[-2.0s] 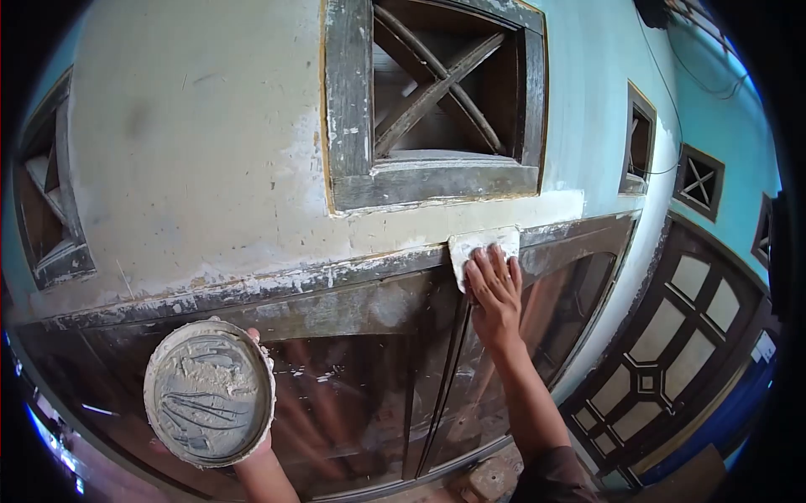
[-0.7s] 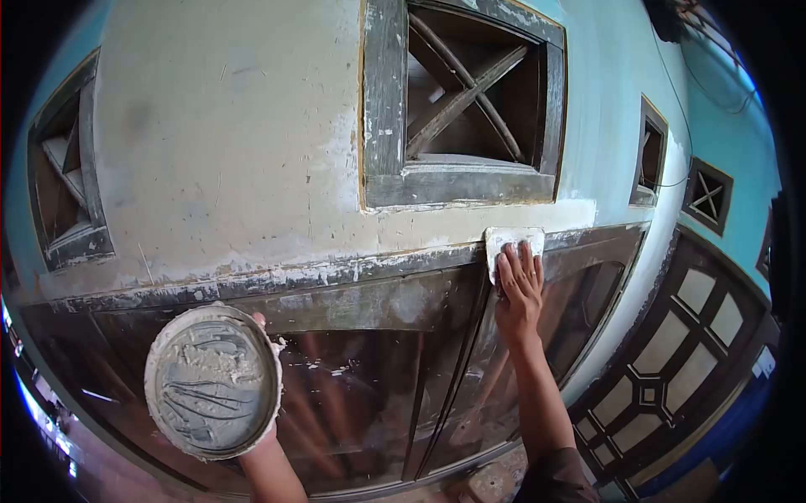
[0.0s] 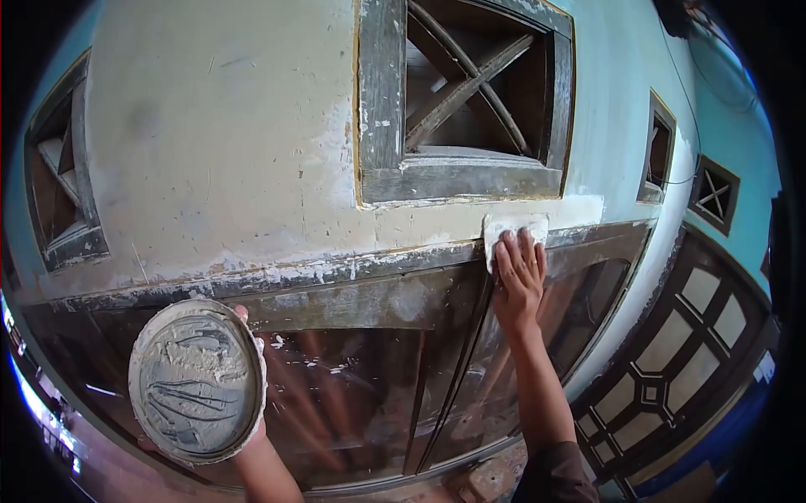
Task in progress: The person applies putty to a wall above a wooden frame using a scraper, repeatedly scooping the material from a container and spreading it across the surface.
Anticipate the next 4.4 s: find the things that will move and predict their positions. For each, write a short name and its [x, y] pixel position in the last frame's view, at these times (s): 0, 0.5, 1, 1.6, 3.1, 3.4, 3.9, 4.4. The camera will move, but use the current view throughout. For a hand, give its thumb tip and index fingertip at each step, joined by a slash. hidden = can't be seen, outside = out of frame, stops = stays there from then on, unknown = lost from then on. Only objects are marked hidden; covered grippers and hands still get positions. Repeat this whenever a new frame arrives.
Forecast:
round putty container lid: [198, 382] [198, 385] [198, 387] [203, 386] hidden hidden [197, 424] hidden
putty-covered red flat scraper: [515, 241] [508, 255] [500, 259] [483, 243] [352, 420] [309, 439] [295, 436] [287, 434]
right hand: [502, 265]/[497, 244] [497, 278]/[491, 256] [487, 284]/[484, 263] [472, 272]/[468, 246] [371, 409]/[364, 389] [310, 428]/[317, 411] [292, 422]/[294, 405] [286, 421]/[286, 400]

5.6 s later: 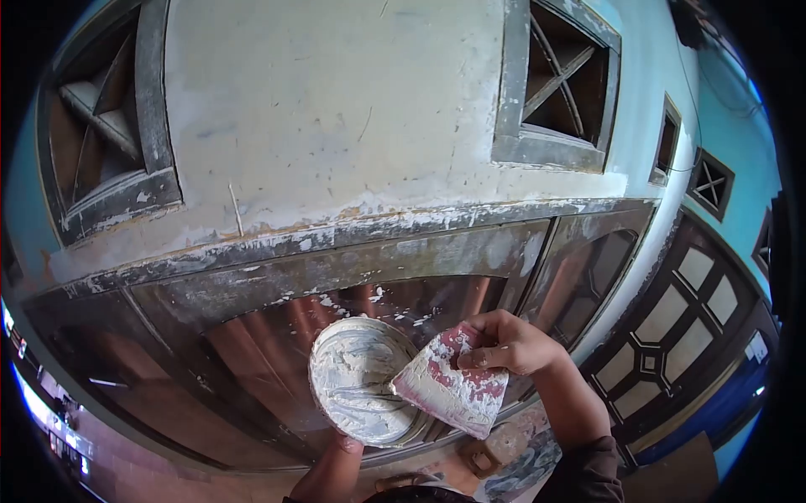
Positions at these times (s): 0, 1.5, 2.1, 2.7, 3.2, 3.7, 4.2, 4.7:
round putty container lid: hidden [470, 333] [466, 331] [465, 328] [457, 329] [449, 330] [435, 332] [438, 333]
putty-covered red flat scraper: [456, 379] [600, 212] [588, 216] [579, 203] [573, 206] [571, 210] [571, 214] [567, 219]
right hand: [462, 362]/[443, 349] [594, 238]/[593, 213] [575, 231]/[578, 215] [572, 229]/[569, 205] [564, 228]/[562, 207] [556, 228]/[559, 211] [557, 233]/[558, 217] [556, 236]/[560, 221]

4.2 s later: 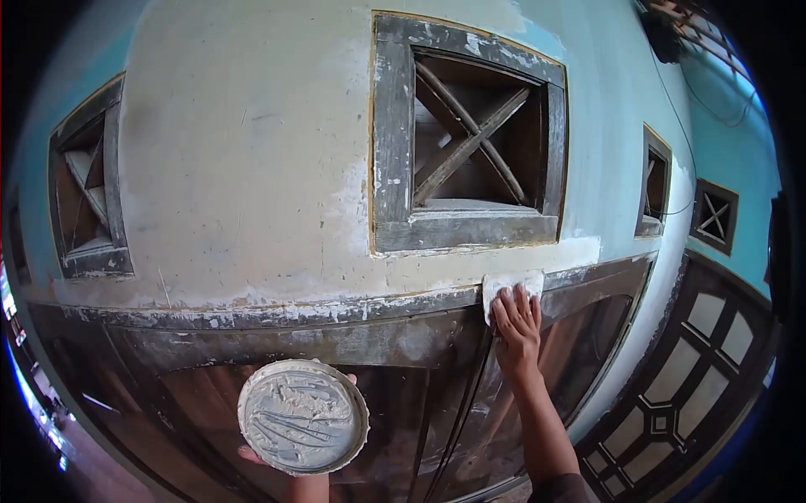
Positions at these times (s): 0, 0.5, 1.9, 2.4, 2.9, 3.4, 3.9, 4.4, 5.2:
round putty container lid: [304, 416] [293, 417] [262, 425] [225, 421] [289, 428] [295, 435] [279, 468] hidden hidden
putty-covered red flat scraper: [513, 296] [506, 302] [515, 292] [511, 304] [521, 320] [410, 457] [355, 463] [338, 451] [322, 434]
left hand: [237, 448]/[280, 364] [228, 453]/[259, 365] [201, 436]/[247, 361] [170, 439]/[226, 362] [226, 467]/[274, 365] [225, 422]/[286, 373] [214, 469]/[276, 409] unknown
right hand: [497, 318]/[494, 301] [495, 323]/[494, 306] [505, 314]/[502, 295] [500, 325]/[499, 309] [521, 339]/[517, 318] [422, 439]/[423, 425] [358, 446]/[360, 433] [339, 436]/[347, 423] [320, 428]/[327, 408]

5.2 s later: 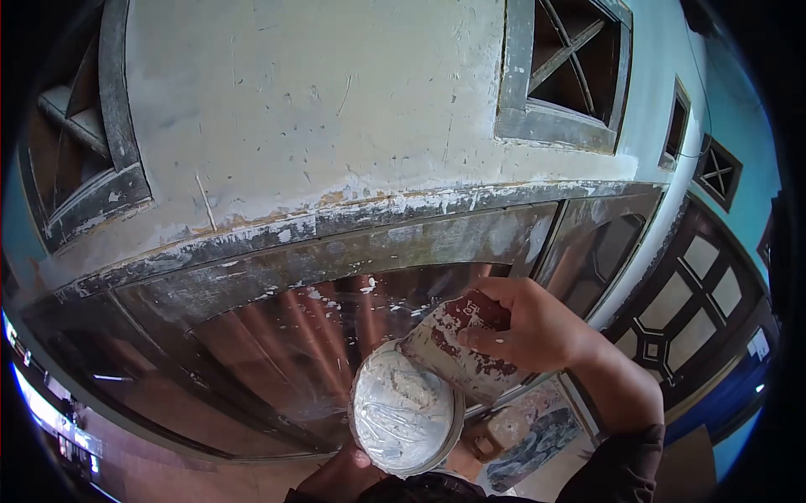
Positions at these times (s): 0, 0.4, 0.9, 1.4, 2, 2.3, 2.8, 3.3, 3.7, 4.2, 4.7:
round putty container lid: hidden hidden [409, 412] [400, 393] [430, 370] [464, 345] [474, 342] [463, 345] [463, 338] [401, 349] [399, 353]
putty-covered red flat scraper: [463, 347] [455, 344] [455, 345] [452, 360] [518, 346] [573, 309] [573, 187] [561, 206] [552, 200] [549, 209] [551, 212]
right hand: [464, 339]/[460, 315] [469, 345]/[456, 312] [446, 338]/[446, 315] [444, 348]/[443, 331] [526, 354]/[523, 321] [585, 318]/[596, 288] [567, 217]/[561, 188] [543, 233]/[541, 209] [539, 232]/[535, 205] [533, 235]/[536, 213] [530, 235]/[537, 211]

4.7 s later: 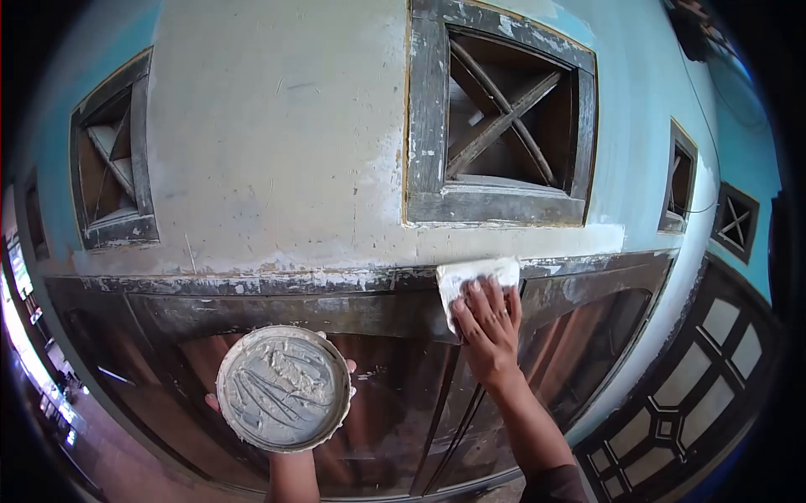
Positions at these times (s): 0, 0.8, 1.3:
round putty container lid: [285, 389] [291, 377] [298, 377]
putty-covered red flat scraper: [477, 293] [484, 290] [525, 289]
left hand: [210, 394]/[288, 329] [217, 381]/[296, 318] [224, 377]/[309, 315]
right hand: [457, 315]/[454, 292] [470, 315]/[466, 294] [505, 310]/[508, 295]

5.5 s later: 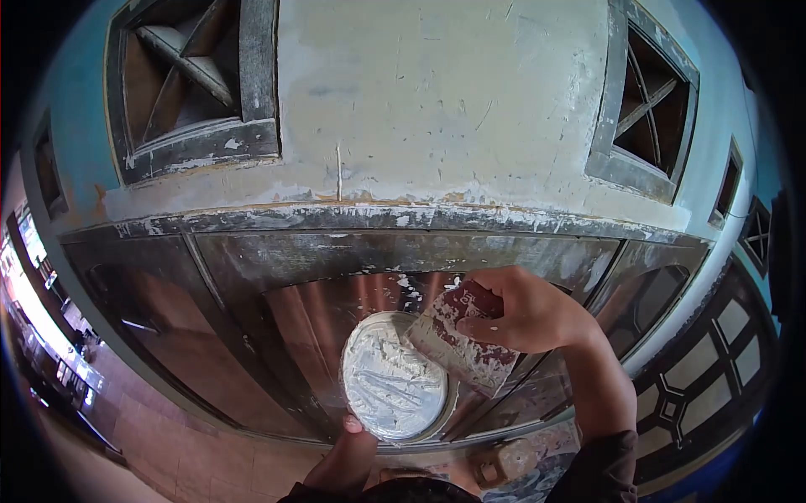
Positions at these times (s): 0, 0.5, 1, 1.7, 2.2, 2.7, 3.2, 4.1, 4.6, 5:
round putty container lid: hidden hidden [413, 377] [420, 359] [426, 343] [448, 351] [458, 362] [478, 373] [448, 370] [422, 373]
putty-covered red flat scraper: [466, 337] [475, 342] [506, 343] [537, 353] [613, 256] [582, 224] [596, 230] [583, 233] [590, 227] [585, 243]
right hand: [466, 331]/[474, 310] [477, 331]/[469, 307] [502, 331]/[501, 313] [553, 328]/[541, 312] [591, 278]/[604, 259] [563, 253]/[564, 220] [574, 262]/[581, 230] [567, 262]/[570, 228] [576, 259]/[579, 224] [570, 274]/[573, 240]

